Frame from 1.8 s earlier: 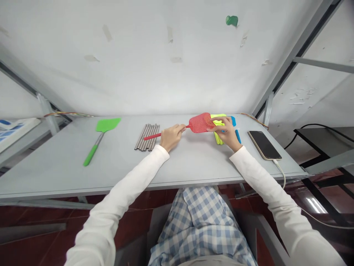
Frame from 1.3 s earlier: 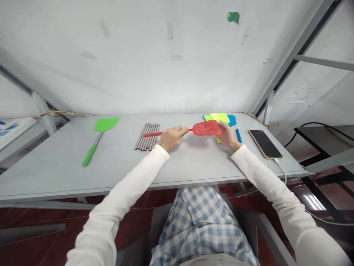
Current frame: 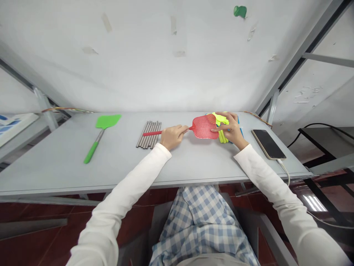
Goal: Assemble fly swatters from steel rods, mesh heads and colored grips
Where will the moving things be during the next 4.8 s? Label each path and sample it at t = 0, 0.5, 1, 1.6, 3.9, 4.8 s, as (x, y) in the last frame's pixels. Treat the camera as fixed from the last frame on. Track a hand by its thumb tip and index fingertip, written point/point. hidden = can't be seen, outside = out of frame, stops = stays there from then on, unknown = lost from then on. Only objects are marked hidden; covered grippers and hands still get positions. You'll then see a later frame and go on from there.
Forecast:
right hand: (219, 123)/(211, 125) (215, 126)/(211, 130) (211, 132)/(211, 121) (221, 121)/(216, 123) unknown

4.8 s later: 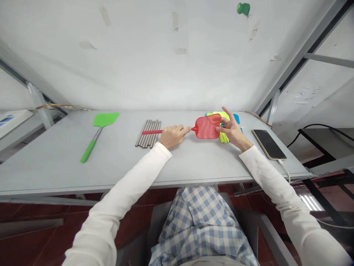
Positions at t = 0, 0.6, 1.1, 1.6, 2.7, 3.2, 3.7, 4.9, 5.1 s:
red mesh swatter head: (207, 127) (210, 130) (210, 129) (209, 129) (231, 108) (202, 113) hidden (195, 121) (195, 121)
red grip: (152, 132) (154, 133) (153, 134) (152, 134) (142, 132) (143, 130) (149, 131) (185, 132) (187, 133)
steel rod: (175, 130) (177, 132) (176, 132) (176, 132) (169, 129) (171, 133) (174, 135) (195, 122) (198, 124)
left hand: (187, 131)/(188, 131) (190, 132)/(190, 132) (189, 132)/(189, 131) (188, 132)/(188, 133) (180, 128)/(177, 128) (181, 134)/(176, 135) (182, 137)/(178, 136) (187, 133)/(189, 130) (189, 135)/(188, 134)
right hand: (217, 128)/(215, 117) (218, 125)/(209, 128) (219, 123)/(210, 123) (218, 122)/(210, 126) (237, 96)/(232, 96) (205, 106)/(199, 106) unknown

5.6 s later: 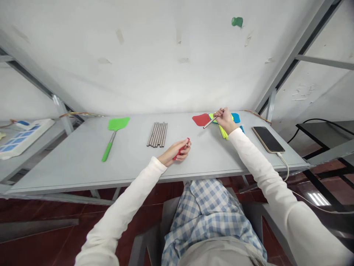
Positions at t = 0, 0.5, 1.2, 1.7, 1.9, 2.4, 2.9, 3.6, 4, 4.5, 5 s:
red grip: (182, 149) (169, 136) (210, 133) (215, 133) (217, 133) (223, 134) stops
steel rod: (211, 120) (188, 135) (181, 131) (167, 131) stops
green mesh swatter head: (118, 123) (118, 123) (118, 123) (118, 123) (118, 123) (127, 123) (209, 123) (212, 125) (215, 125) (202, 129) (211, 127)
green grip: (107, 151) (107, 151) (107, 151) (107, 151) (107, 151) (103, 158) (156, 133) (162, 146) (160, 148) (150, 153) (151, 150)
steel rod: (113, 137) (113, 137) (113, 137) (113, 137) (113, 137) (115, 138) (180, 129) (185, 138) (185, 139) (173, 143) (177, 142)
left hand: (190, 137)/(189, 145) (172, 138)/(167, 121) (186, 141)/(190, 132) (169, 139)/(167, 126) (166, 135)/(162, 123) (119, 129)/(122, 130) (187, 129)/(189, 126) (199, 135)/(196, 135) (199, 137)/(196, 137) (187, 140)/(184, 140) (190, 139)/(188, 141)
right hand: (220, 106)/(222, 110) (186, 129)/(187, 124) (207, 126)/(208, 122) (221, 129)/(215, 124) (220, 128)/(215, 124) (218, 121)/(218, 115) (223, 111)/(209, 121) (216, 124)/(213, 121) (219, 125)/(219, 123) (231, 119)/(226, 117) (213, 129)/(224, 131)

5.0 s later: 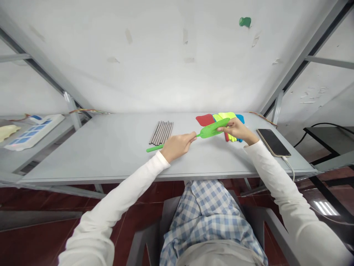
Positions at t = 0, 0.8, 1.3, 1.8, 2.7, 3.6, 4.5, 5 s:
green mesh swatter head: (215, 128) (218, 121) (203, 118) (201, 108) (212, 119) stops
green grip: (154, 148) (143, 167) (149, 175) (156, 184) (178, 179) (200, 133) (207, 133) (186, 135)
steel rod: (180, 141) (183, 144) (180, 141) (181, 140) (185, 139) (216, 120) (218, 125) (220, 123)
left hand: (193, 139)/(191, 141) (199, 138)/(198, 141) (189, 135)/(190, 140) (194, 130)/(189, 140) (189, 128)/(190, 131) (201, 133)/(202, 138) (209, 135)/(205, 142) (189, 133)/(190, 138)
right hand: (216, 130)/(228, 132) (223, 120)/(219, 120) (205, 116)/(206, 118) (206, 103)/(209, 103) (209, 110)/(209, 110) (230, 106)/(226, 113) (221, 113)/(225, 122) (228, 103)/(232, 109)

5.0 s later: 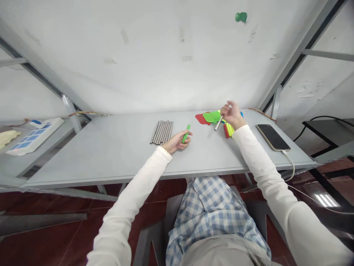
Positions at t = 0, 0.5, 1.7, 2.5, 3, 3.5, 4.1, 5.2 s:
green grip: (186, 134) (189, 127) (217, 124) (219, 129) (219, 129) (219, 129) hidden (207, 128)
steel rod: (220, 120) (196, 133) (173, 132) (170, 128) (170, 128) (169, 125) (184, 124) (187, 119)
left hand: (190, 131)/(191, 136) (190, 131)/(189, 125) (176, 135)/(177, 129) (188, 129)/(189, 122) (193, 127)/(193, 122) (175, 122)/(175, 121) (184, 125)/(183, 124) (181, 119)/(184, 119)
right hand: (227, 100)/(231, 106) (194, 120)/(196, 121) (215, 124)/(213, 123) (203, 135)/(202, 136) (203, 135)/(202, 136) (204, 135)/(203, 135) (217, 126)/(216, 128) (209, 129)/(206, 127)

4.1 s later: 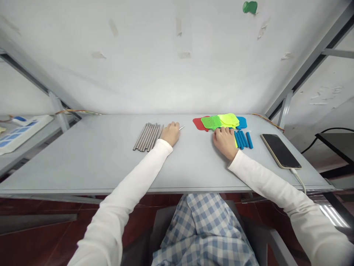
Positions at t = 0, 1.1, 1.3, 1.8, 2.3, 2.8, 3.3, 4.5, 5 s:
green mesh swatter head: (211, 122) (211, 122) (211, 122) (211, 122) (211, 122) (211, 121) (208, 135) (220, 123) (220, 124)
green grip: hidden (204, 135) (204, 135) (204, 134) (207, 135) (191, 136) (182, 131) (177, 130) (177, 130)
steel rod: (178, 130) (181, 125) (182, 126) (183, 125) (187, 125) (178, 119) (193, 120) (194, 128) (195, 129)
left hand: (179, 130)/(179, 129) (176, 123)/(179, 123) (178, 124)/(180, 124) (179, 123)/(180, 123) (193, 129)/(194, 126) (189, 125)/(188, 128) (189, 128)/(191, 130) (187, 128)/(182, 131) (187, 128)/(183, 132)
right hand: (215, 133)/(215, 135) (207, 137)/(203, 134) (207, 136)/(203, 132) (206, 136)/(201, 131) (205, 137)/(201, 130) (213, 128)/(210, 124) (205, 139)/(210, 125) (224, 121)/(222, 118) (225, 121)/(223, 118)

